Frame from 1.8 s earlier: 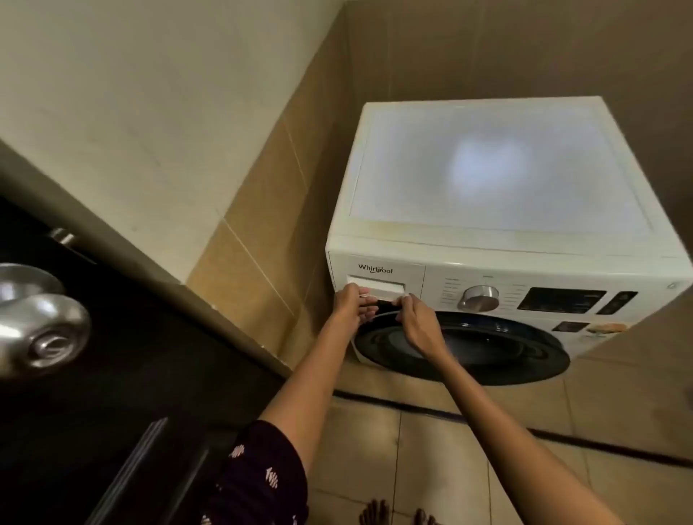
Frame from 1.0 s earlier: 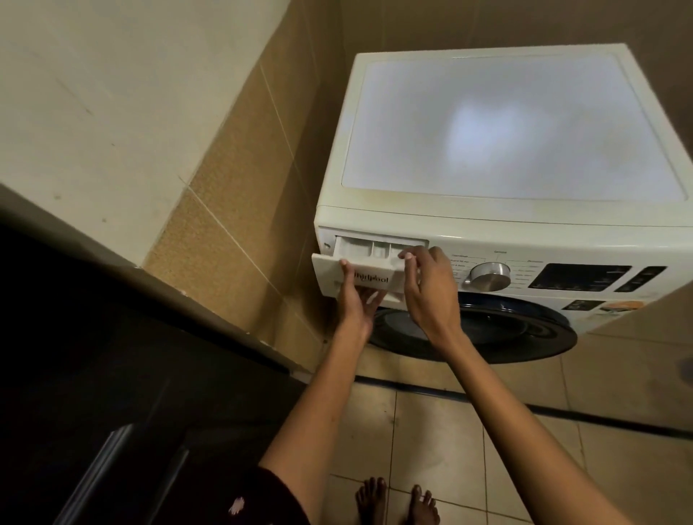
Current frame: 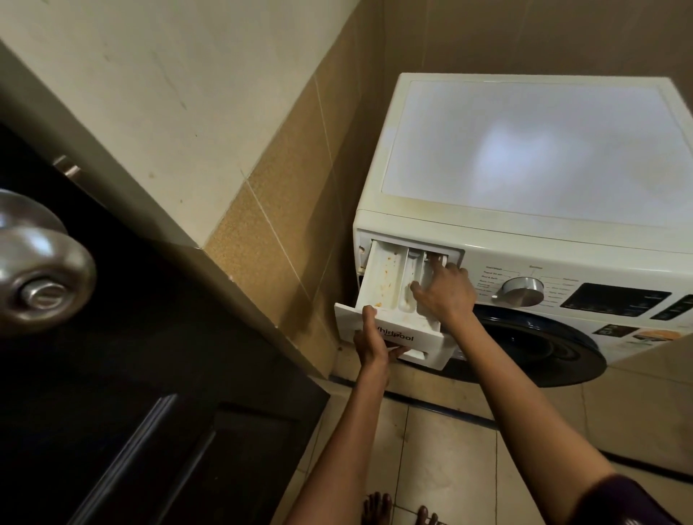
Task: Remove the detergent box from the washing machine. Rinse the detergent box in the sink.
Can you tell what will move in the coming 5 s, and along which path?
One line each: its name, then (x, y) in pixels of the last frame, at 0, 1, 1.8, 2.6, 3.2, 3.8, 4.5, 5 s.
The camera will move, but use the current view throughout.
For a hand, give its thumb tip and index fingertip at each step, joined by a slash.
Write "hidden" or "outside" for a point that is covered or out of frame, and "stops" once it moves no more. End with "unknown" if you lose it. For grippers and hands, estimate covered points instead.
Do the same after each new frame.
white detergent drawer: (400, 296) (385, 335) outside hidden hidden hidden hidden hidden
left hand: (373, 308)/(380, 317) (339, 378)/(359, 368) (632, 200)/(619, 227) unknown
right hand: (415, 281)/(433, 260) (399, 325)/(450, 274) outside unknown

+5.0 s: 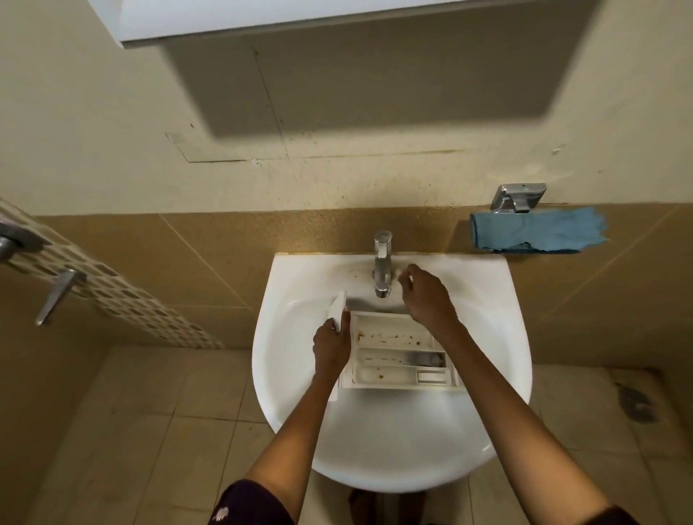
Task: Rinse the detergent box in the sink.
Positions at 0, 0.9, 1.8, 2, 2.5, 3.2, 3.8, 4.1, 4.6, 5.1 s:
left hand: (345, 311)/(341, 336) (345, 308)/(343, 333) (346, 309)/(344, 331) (345, 308)/(344, 332) (345, 308)/(344, 333) (346, 309)/(346, 333) (344, 308)/(344, 332) (345, 308)/(347, 332) (326, 311)/(340, 327) (327, 312)/(340, 328)
right hand: (402, 272)/(403, 275) (389, 259)/(393, 256) (397, 245)/(385, 263) (397, 300)/(385, 296) (382, 329)/(370, 330) (372, 343)/(368, 342) (400, 338)/(400, 344) (396, 338)/(393, 343) (364, 328)/(353, 331) (353, 351)/(358, 339)

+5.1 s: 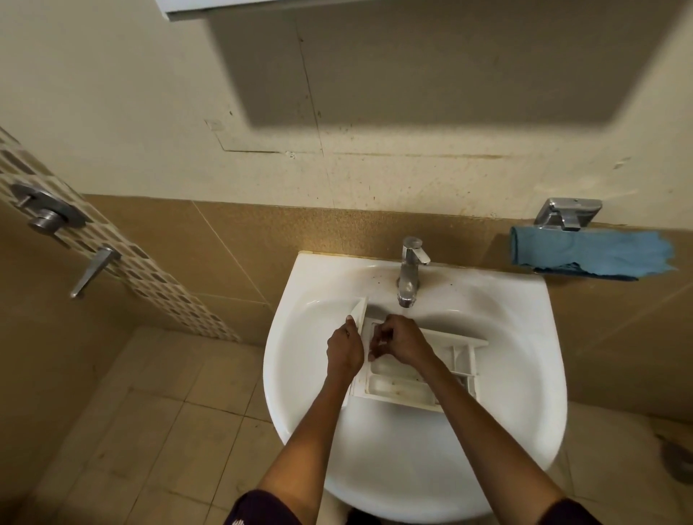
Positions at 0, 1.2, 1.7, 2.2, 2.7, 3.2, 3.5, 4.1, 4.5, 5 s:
right hand: (368, 360)/(375, 348) (376, 335)/(377, 340) (409, 340)/(407, 339) (379, 350)/(366, 353) (365, 389)/(360, 363) (363, 386)/(360, 366) (360, 384)/(359, 372) (397, 318)/(384, 317) (382, 377)/(381, 370) (392, 378)/(389, 370)

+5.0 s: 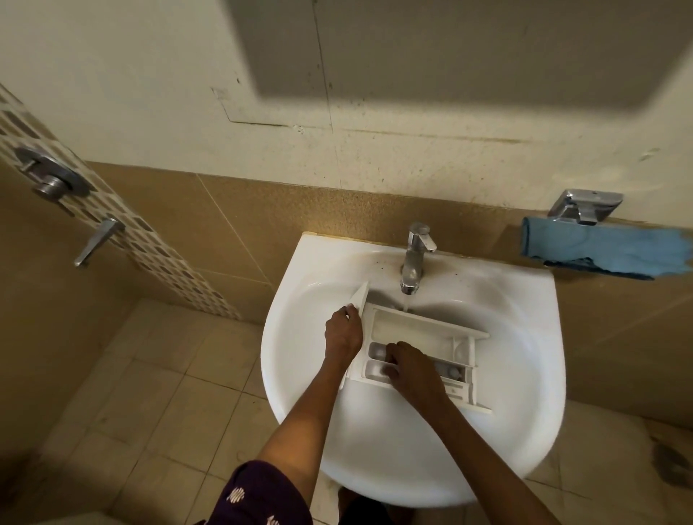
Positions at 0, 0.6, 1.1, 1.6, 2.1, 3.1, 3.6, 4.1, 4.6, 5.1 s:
left hand: (348, 304)/(356, 320) (347, 304)/(356, 321) (346, 304)/(357, 322) (363, 294)/(363, 321) (362, 294)/(363, 317) (366, 295)/(361, 321) (367, 296)/(361, 324) (365, 295)/(360, 323) (346, 294)/(354, 318) (350, 294)/(356, 318)
right hand: (389, 364)/(386, 356) (385, 361)/(386, 357) (410, 370)/(388, 361) (400, 309)/(390, 308) (396, 324)/(406, 339) (404, 341)/(406, 351) (399, 340)/(404, 352) (409, 301)/(400, 296) (377, 315)/(365, 304) (393, 336)/(386, 309)

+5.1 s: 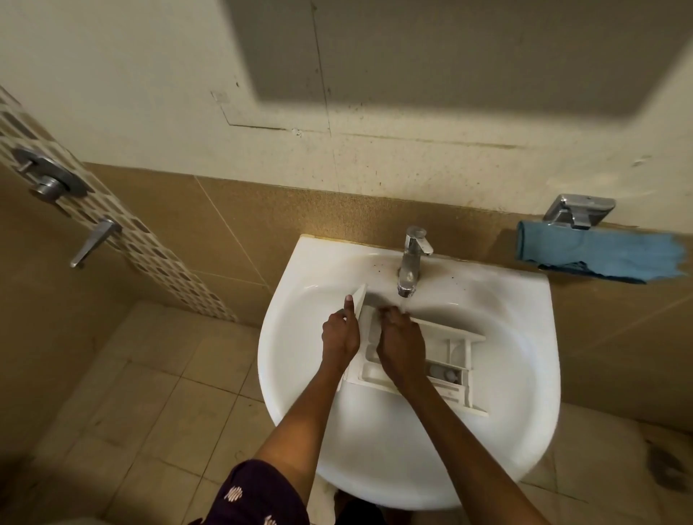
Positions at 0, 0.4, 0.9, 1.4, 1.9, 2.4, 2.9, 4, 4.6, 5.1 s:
right hand: (389, 339)/(382, 312) (412, 341)/(405, 313) (439, 349)/(438, 321) (441, 353)/(444, 324) (423, 352)/(429, 322) (414, 345)/(415, 321) (400, 303)/(394, 299) (379, 357)/(379, 361) (415, 358)/(418, 370) (400, 303)/(394, 297)

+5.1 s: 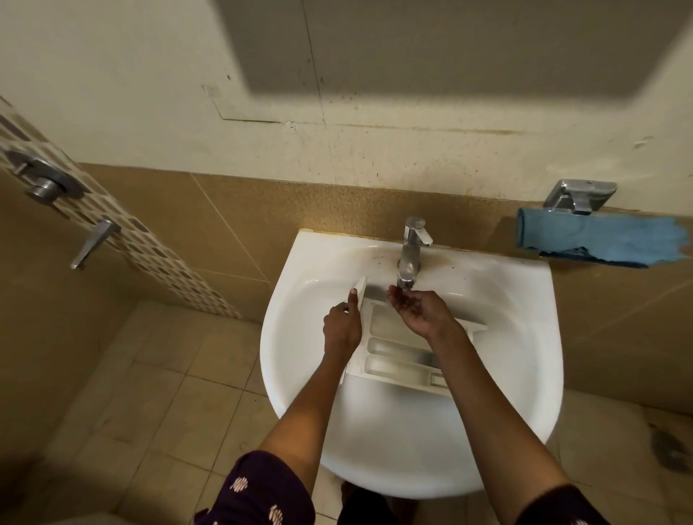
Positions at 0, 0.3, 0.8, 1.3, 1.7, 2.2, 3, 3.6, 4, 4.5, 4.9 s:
right hand: (401, 295)/(395, 289) (389, 310)/(390, 302) (393, 369)/(385, 376) (432, 382)/(417, 382) (439, 389)/(421, 386) (448, 391)/(437, 389) (455, 356)/(448, 350) (408, 295)/(402, 288) (433, 316)/(430, 306) (455, 334)/(472, 336) (472, 332)/(478, 335)

